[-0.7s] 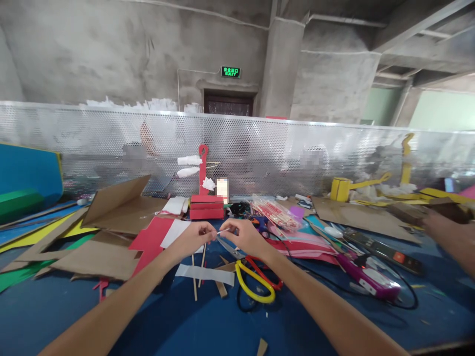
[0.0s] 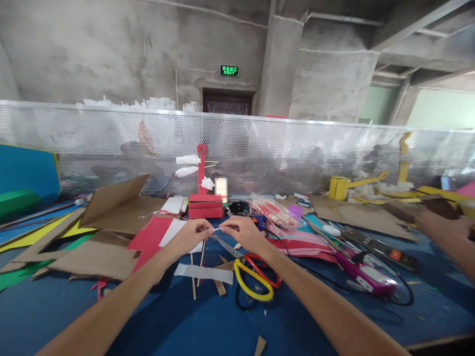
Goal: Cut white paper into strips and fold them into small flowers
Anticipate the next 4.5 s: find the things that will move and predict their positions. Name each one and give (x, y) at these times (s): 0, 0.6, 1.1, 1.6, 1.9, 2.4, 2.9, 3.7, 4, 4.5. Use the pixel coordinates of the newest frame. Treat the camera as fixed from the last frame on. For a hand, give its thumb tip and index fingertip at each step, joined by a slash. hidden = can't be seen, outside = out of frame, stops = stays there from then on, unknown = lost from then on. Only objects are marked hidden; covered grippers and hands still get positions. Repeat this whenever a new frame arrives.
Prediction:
small twisted white paper strip: (217, 229) (219, 229) (219, 231) (227, 234) (235, 238) (243, 241) hidden hidden hidden hidden
long white paper strip: (204, 273) (204, 273) (204, 273) (204, 273) (204, 273) (204, 266) (213, 237) (218, 233) stops
left hand: (215, 231)/(214, 233) (215, 229)/(214, 233) (214, 230)/(214, 232) (216, 244)/(217, 248) (216, 263)/(217, 259) (214, 264)/(213, 265) (217, 231)/(215, 232) (220, 233)/(215, 225) stops
right hand: (223, 227)/(220, 231) (224, 226)/(227, 237) (225, 233)/(222, 234) (231, 235)/(230, 231) (238, 247)/(238, 241) (249, 245)/(244, 239) (219, 236)/(220, 238) (221, 228)/(222, 230) (219, 234)/(221, 231) (221, 232)/(221, 227)

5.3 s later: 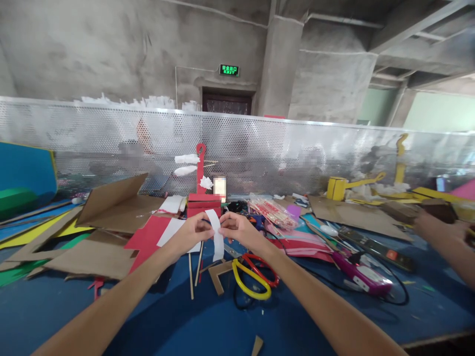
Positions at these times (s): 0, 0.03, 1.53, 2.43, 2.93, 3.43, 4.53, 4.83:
right hand: (219, 232)/(220, 225) (219, 232)/(221, 225) (219, 232)/(218, 235) stops

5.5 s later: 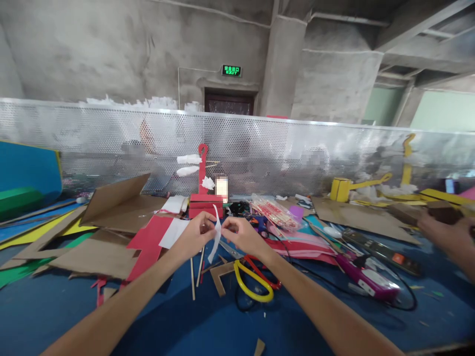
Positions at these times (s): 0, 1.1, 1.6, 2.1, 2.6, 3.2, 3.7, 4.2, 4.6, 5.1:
long white paper strip: (217, 235) (220, 226) (215, 262) (207, 268) stops
short torn white paper strip: hidden (199, 220) (196, 212) (222, 237) (221, 238) (217, 240) (219, 242) (224, 233) (225, 228) (214, 235)
left hand: (216, 232)/(215, 223) (192, 219)/(194, 218) (195, 212)/(196, 214) (221, 239)/(219, 236) (219, 239)/(215, 244) (219, 240)/(214, 248) (218, 245)/(215, 249) (219, 244)/(218, 244) (222, 238)/(224, 235) (216, 225)/(214, 225)
right hand: (222, 231)/(222, 235) (231, 226)/(232, 229) (227, 248)/(227, 249) (220, 232)/(218, 231) (220, 250)/(216, 233) (221, 241)/(218, 242) (222, 240)/(218, 241) (224, 233)/(222, 232) (223, 231)/(221, 229) (221, 229)/(218, 228)

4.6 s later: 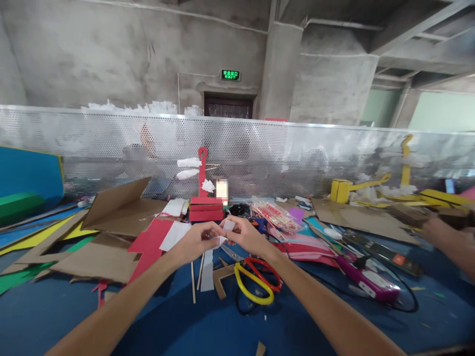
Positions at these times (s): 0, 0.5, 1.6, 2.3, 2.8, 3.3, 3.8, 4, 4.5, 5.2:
short torn white paper strip: (225, 230) (214, 238) (217, 240) (221, 243) (220, 244) (223, 240) (219, 236) stops
left hand: (222, 241)/(224, 238) (216, 228)/(214, 228) (215, 228)/(216, 223) (214, 237)/(217, 239) (216, 238)/(217, 244) (218, 237)/(216, 243) (218, 236)/(217, 243) stops
right hand: (223, 234)/(221, 232) (221, 232)/(218, 231) (218, 238)/(220, 243) (222, 241)/(224, 246) (221, 242)/(222, 246) (220, 246)/(220, 241) (220, 237)/(217, 236) (221, 234)/(217, 235) (221, 233)/(220, 234) (221, 232)/(220, 233)

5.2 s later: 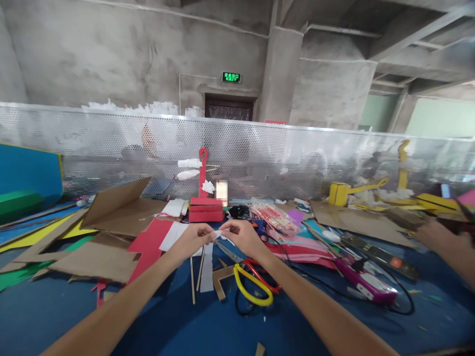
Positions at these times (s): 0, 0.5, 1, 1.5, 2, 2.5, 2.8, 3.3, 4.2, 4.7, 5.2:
right hand: (221, 233)/(220, 233) (223, 227)/(228, 242) (220, 235)/(219, 236) (222, 232)/(223, 240) (222, 232)/(222, 231) (225, 226)/(230, 242) (219, 238)/(219, 239) (222, 231)/(222, 238) (226, 224)/(230, 240) (225, 228)/(227, 237) (223, 232)/(223, 234)

